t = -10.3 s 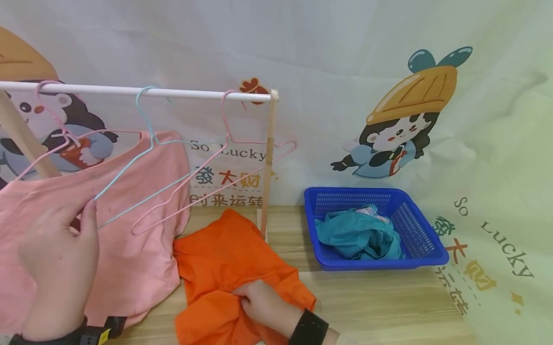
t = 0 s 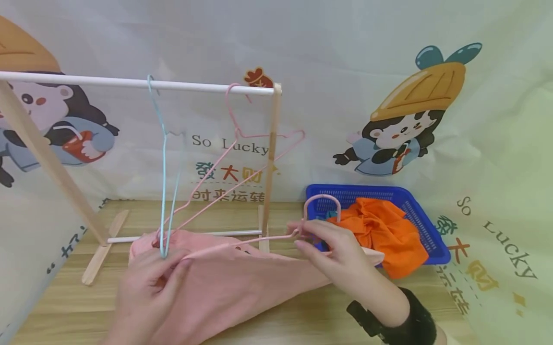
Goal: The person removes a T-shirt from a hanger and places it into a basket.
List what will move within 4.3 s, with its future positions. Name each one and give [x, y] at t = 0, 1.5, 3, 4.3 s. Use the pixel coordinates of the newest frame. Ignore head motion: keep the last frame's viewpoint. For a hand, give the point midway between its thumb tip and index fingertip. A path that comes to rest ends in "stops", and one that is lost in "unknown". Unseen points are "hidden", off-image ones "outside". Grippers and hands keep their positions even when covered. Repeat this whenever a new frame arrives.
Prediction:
pink T-shirt: [233, 287] [232, 282] [245, 298] [257, 296]
pink wire hanger: [289, 243] [322, 238] [289, 274] [267, 262]
left hand: [191, 252] [159, 251] [226, 268] [196, 262]
right hand: [285, 232] [321, 229] [286, 251] [345, 248]

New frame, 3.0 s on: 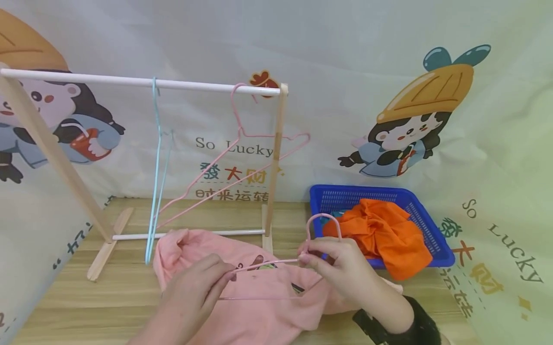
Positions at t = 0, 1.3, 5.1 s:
pink wire hanger: [294, 274] [272, 261] [71, 176]
left hand: [232, 267] [203, 261] [14, 225]
right hand: [291, 251] [350, 249] [266, 305]

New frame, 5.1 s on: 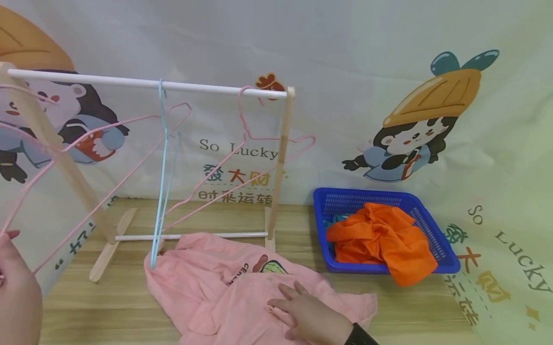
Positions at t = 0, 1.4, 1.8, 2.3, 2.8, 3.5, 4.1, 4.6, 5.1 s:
pink T-shirt: [246, 295] [246, 295] [246, 295] [246, 295] [247, 293] [248, 288] [334, 237] [383, 197] [433, 157]
pink wire hanger: [76, 177] hidden [85, 149] [100, 156] stops
right hand: [269, 309] [270, 309] [269, 309] [269, 306] [269, 298] [290, 263] [361, 191] unknown

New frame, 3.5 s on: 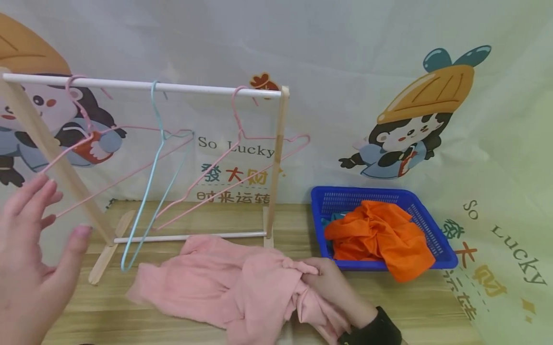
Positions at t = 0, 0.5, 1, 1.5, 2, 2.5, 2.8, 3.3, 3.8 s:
pink T-shirt: [246, 287] [330, 235] [378, 194] [426, 153] [373, 207] [378, 223] [381, 227] stops
left hand: [83, 199] [125, 200] [201, 231] [239, 249] [237, 245] [234, 248] stops
right hand: [289, 262] [356, 188] unknown

